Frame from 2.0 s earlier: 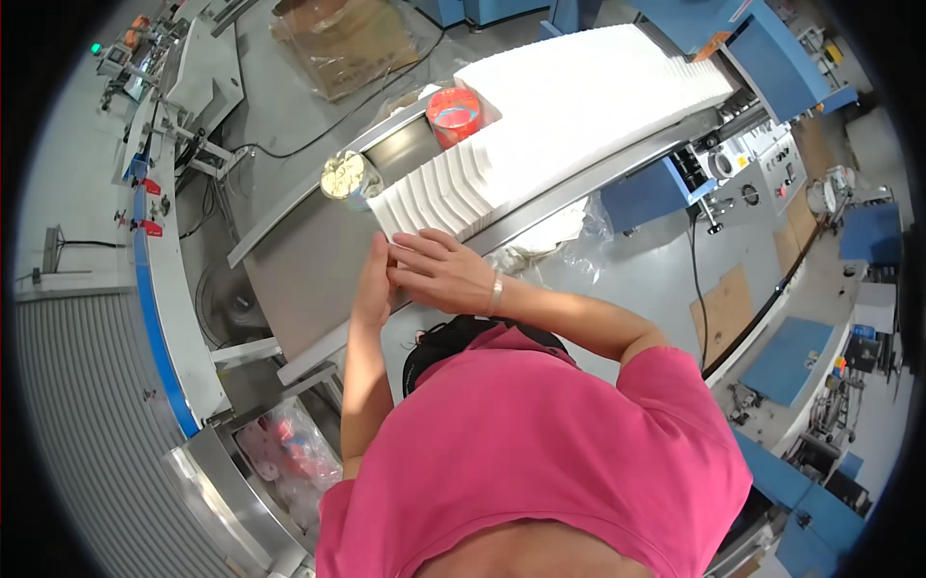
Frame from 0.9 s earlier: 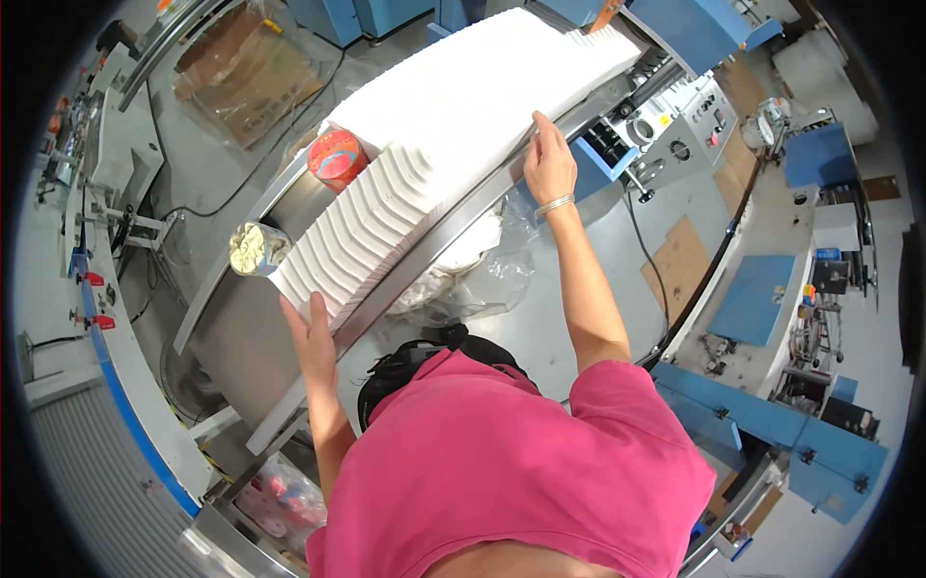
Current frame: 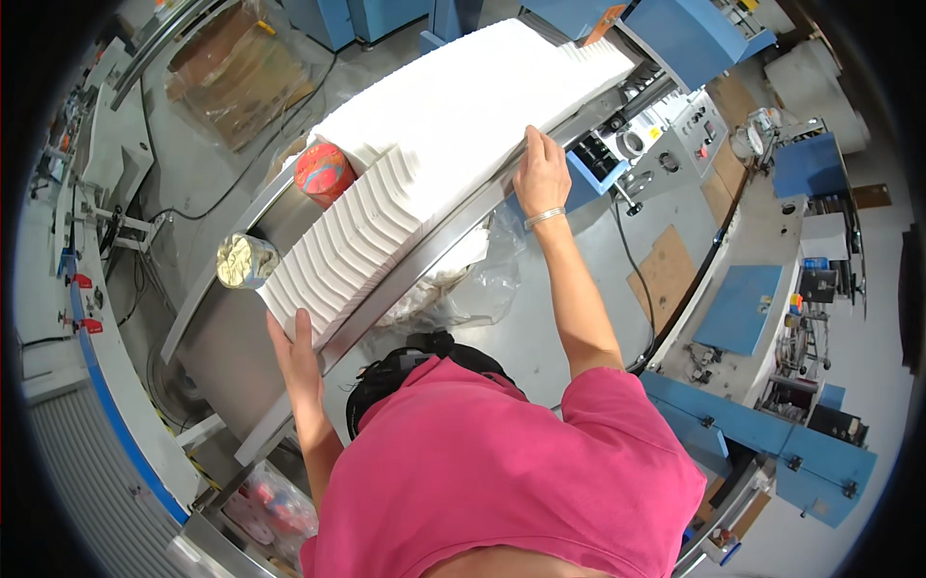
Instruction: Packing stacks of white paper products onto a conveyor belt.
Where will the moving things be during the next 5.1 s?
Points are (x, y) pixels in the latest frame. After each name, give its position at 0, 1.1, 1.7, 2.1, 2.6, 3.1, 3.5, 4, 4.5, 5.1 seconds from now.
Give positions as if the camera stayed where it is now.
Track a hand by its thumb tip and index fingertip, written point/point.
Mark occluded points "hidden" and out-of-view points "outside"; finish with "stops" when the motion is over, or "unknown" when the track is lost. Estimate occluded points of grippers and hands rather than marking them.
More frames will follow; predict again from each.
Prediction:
long row of white folded napkins: (388, 214) (393, 216) (374, 213) (302, 301) (274, 316) (294, 301) (310, 287) stops
blue tin with pale yellow contents: (245, 262) (245, 262) (245, 262) (245, 262) (245, 262) (245, 262) (238, 252) (457, 173) (450, 204) (460, 158)
left hand: (297, 311)/(277, 297) (307, 290)/(303, 286) (298, 288)/(288, 273) (242, 378)/(237, 364) (230, 396)/(225, 382) (245, 379)/(236, 360) (244, 377)/(233, 357) (237, 381)/(227, 366) stops
right hand: (530, 152)/(531, 128) (505, 143)/(530, 132) (475, 154)/(486, 137) (372, 253)/(388, 202) (337, 263)/(357, 207) (375, 223)/(389, 166) (244, 281)/(245, 222) (458, 201)/(466, 126) (431, 200)/(433, 142) (455, 139)/(493, 134)

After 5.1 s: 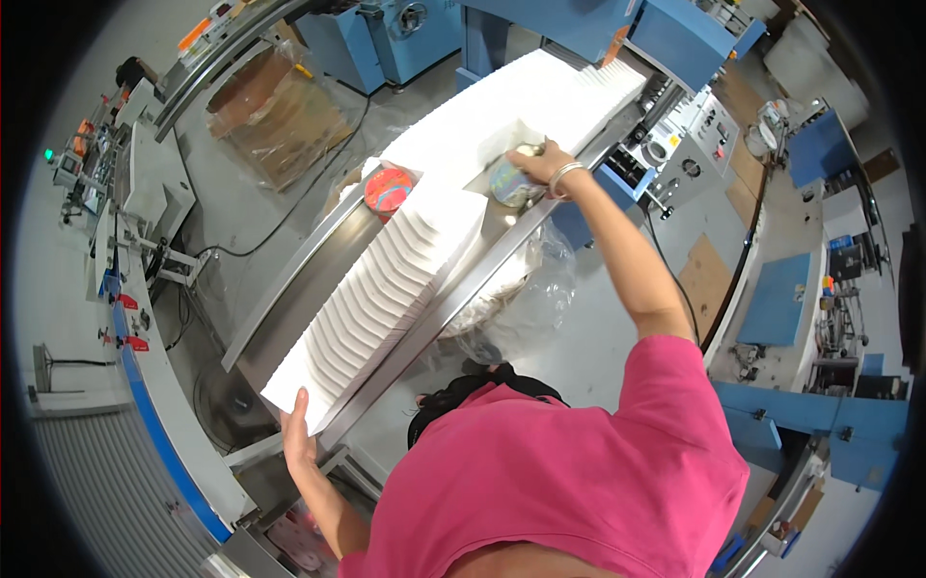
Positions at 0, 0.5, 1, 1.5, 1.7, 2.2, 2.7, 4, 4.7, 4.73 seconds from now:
long row of white folded napkins: (376, 301) (377, 304) (375, 310) (367, 324) (360, 329) (250, 494) outside outside outside outside
left hand: (302, 392)/(291, 383) (301, 394)/(292, 385) (298, 390)/(303, 383) (320, 381)/(314, 365) (313, 394)/(304, 377) (280, 557)/(261, 548) outside (255, 552)/(247, 545) (248, 559)/(245, 575) (250, 559)/(246, 573)
right hand: (508, 160)/(538, 156) (492, 173)/(519, 150) (431, 189)/(463, 198) (423, 265)/(423, 244) (422, 264)/(423, 244) (235, 429)/(223, 395) (252, 571)/(253, 555) outside (248, 550)/(247, 557) (248, 550)/(246, 558)

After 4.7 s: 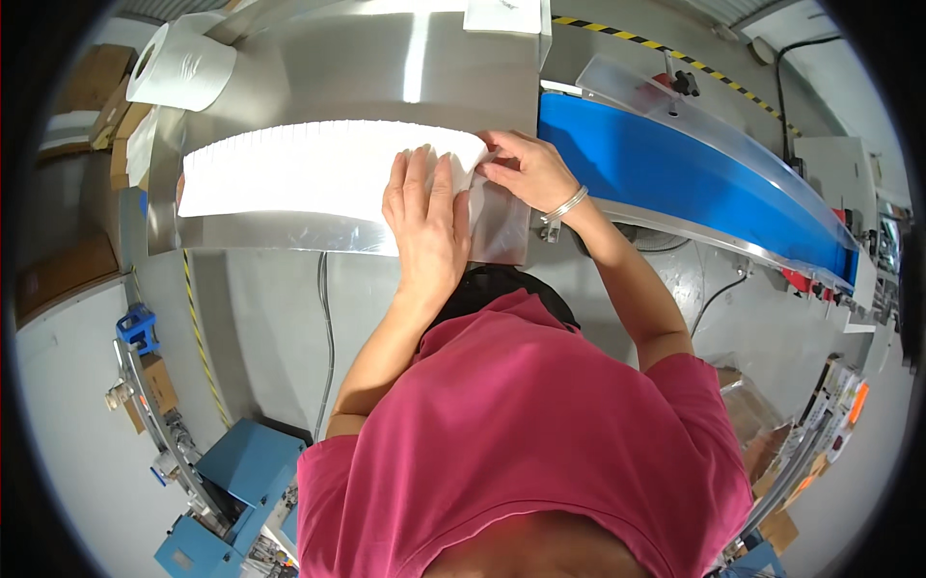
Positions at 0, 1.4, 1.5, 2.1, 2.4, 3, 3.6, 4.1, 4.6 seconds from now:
long row of white folded napkins: (333, 169) (317, 169) (320, 169) (310, 167) (314, 167) (305, 167) (296, 170) stops
small white napkin stack: (475, 162) (744, 195) (744, 195) (744, 195) (744, 195) (744, 195) hidden hidden hidden
small white napkin stack: hidden (540, 161) (600, 141) (832, 226) stops
small white napkin stack: hidden hidden hidden (503, 153) (814, 224) stops
small white napkin stack: hidden hidden hidden hidden hidden (606, 137) (733, 174) stops
small white napkin stack: hidden hidden hidden hidden hidden hidden (508, 151) (624, 131) (624, 131)
small white napkin stack: hidden hidden hidden hidden hidden hidden hidden (381, 151) (506, 145)
left hand: (465, 200)/(446, 158) (419, 190)/(413, 159) (417, 189)/(415, 158) (409, 186)/(402, 153) (407, 187)/(411, 163) (394, 185)/(394, 157) (383, 182)/(376, 154) (393, 191)/(400, 164) (363, 182)/(358, 153)
right hand: (486, 169)/(478, 134) (561, 134)/(574, 137) (616, 135)/(640, 123) (532, 145)/(538, 136) (582, 139)/(605, 104) (625, 129)/(652, 128) (544, 136)/(552, 138) (449, 177)/(433, 138) (528, 135)/(541, 135)

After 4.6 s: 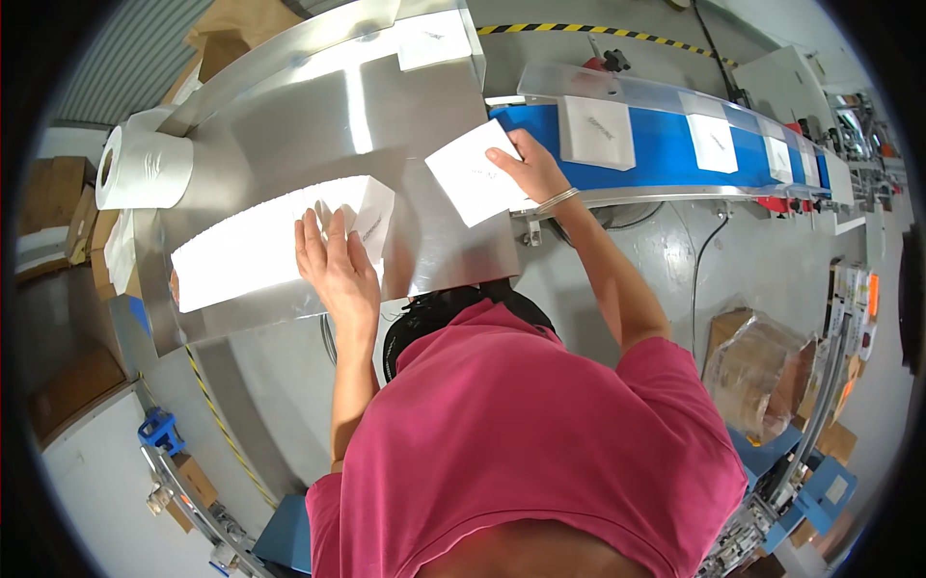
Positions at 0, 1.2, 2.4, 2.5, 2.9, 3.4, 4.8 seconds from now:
long row of white folded napkins: (282, 243) (267, 246) (254, 248) (252, 247) (256, 249) (248, 252) (241, 253)
small white napkin stack: (476, 172) (767, 160) (767, 160) (767, 160) (767, 160) hidden hidden
small white napkin stack: hidden (553, 140) (719, 149) (719, 149) (719, 149) (719, 149) hidden
small white napkin stack: hidden hidden (337, 220) (349, 226) (529, 142) (596, 138) (596, 138)
small white napkin stack: hidden hidden hidden hidden hidden (307, 233) (678, 145)
left hand: (352, 239)/(340, 213) (339, 237)/(331, 213) (334, 245)/(336, 220) (337, 238)/(319, 216) (316, 241)/(307, 217) (327, 241)/(308, 213) (314, 241)/(306, 221)
right hand: (489, 154)/(500, 150) (572, 121)/(592, 110) (372, 218)/(354, 185) (385, 215)/(373, 189) (546, 123)/(561, 127) (369, 215)/(356, 185) (350, 217)/(333, 190)

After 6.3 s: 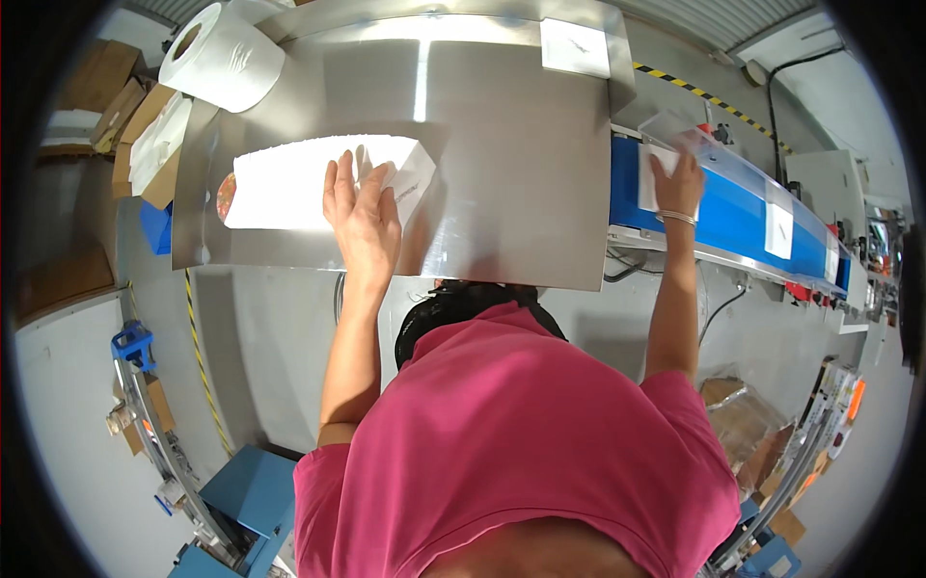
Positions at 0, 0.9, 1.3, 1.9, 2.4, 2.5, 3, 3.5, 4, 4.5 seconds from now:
long row of white folded napkins: (327, 182) (320, 183) (309, 182) (314, 185) (305, 183) (304, 189) (292, 186) (303, 180) (287, 185) (294, 183)
small white napkin stack: (666, 181) (802, 243) (802, 243) (802, 243) (802, 243) (802, 243) hidden hidden hidden hidden
small white napkin stack: hidden (644, 172) (804, 244) (804, 244) (804, 244) (804, 244) (804, 244) (804, 244) hidden hidden
small white napkin stack: hidden hidden (406, 178) (737, 206) stops
small white napkin stack: hidden hidden hidden (325, 179) (428, 170) (536, 165) (784, 232) stops
small white napkin stack: hidden hidden hidden hidden hidden hidden (365, 183) (598, 162) (704, 192) (704, 192)
small white napkin stack: hidden hidden hidden hidden hidden hidden hidden hidden (343, 181) (567, 163)
left hand: (382, 196)/(385, 169) (372, 192)/(373, 166) (382, 191)/(367, 162) (360, 196)/(364, 170) (350, 182)/(336, 167) (339, 188)/(331, 162) (350, 194)/(355, 170) (327, 192)/(322, 165) (343, 195)/(349, 171) (322, 188)/(305, 158)
right hand: (644, 159)/(668, 147) (650, 156)/(688, 146) (434, 175)/(427, 149) (534, 156)/(541, 121) (468, 155)/(471, 146) (567, 147)/(571, 146) (440, 168)/(436, 125) (623, 165)/(623, 148) (394, 177)/(384, 137) (589, 150)/(611, 131)

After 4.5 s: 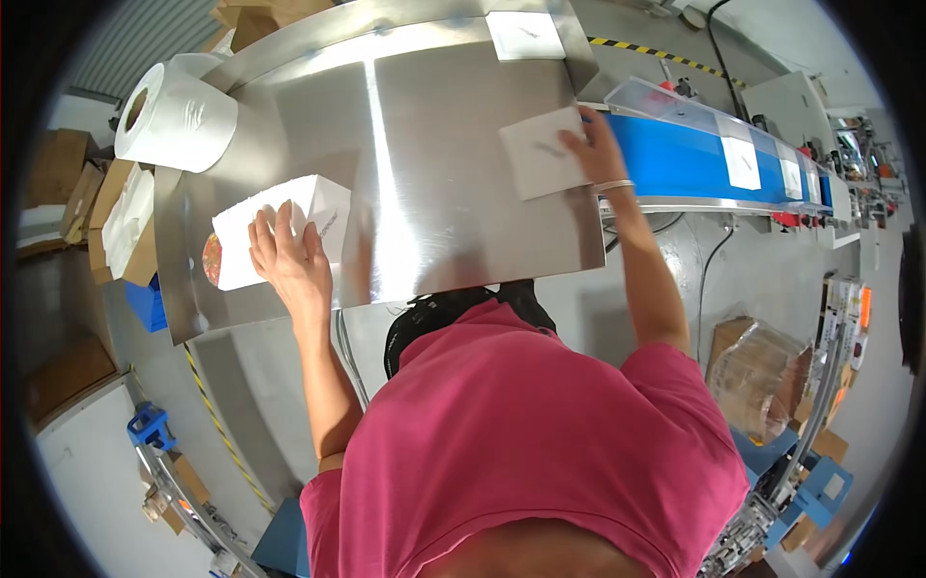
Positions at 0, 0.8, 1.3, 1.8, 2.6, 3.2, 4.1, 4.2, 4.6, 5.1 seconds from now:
long row of white folded napkins: (279, 231) (290, 227) (470, 218) (472, 223) (465, 223) (458, 224) (449, 221) (451, 219) (443, 213) (446, 212)
tin with red floral lid: (211, 260) (232, 247) (392, 219) (389, 229) stops
small white napkin stack: (546, 152) (698, 160) (698, 160) (698, 160) hidden hidden hidden hidden hidden hidden
small white napkin stack: hidden hidden hidden (744, 254) (837, 215) (837, 215) (837, 215) (837, 215) (837, 215) hidden
small white napkin stack: hidden hidden hidden hidden hidden (608, 167) (765, 177) stops
small white napkin stack: hidden hidden hidden hidden hidden hidden (627, 155) (650, 154) (731, 171) (731, 171)
small white napkin stack: hidden hidden hidden hidden hidden hidden hidden hidden (492, 206) (639, 148)
left hand: (308, 230)/(284, 203) (220, 239)/(229, 230) (418, 219)/(366, 197) (521, 238)/(523, 209) (496, 237)/(497, 211) (478, 238)/(469, 211) (463, 234)/(456, 211) (464, 234)/(461, 212) (480, 237)/(478, 213) (447, 240)/(440, 212)
right hand: (560, 133)/(576, 110) (339, 210)/(326, 160) (523, 223)/(513, 169) (543, 209)/(528, 170) (636, 145)/(650, 120) (613, 145)/(616, 146) (625, 144)/(631, 132) (654, 140)/(678, 126) (504, 208)/(482, 175) (655, 134)/(672, 124)

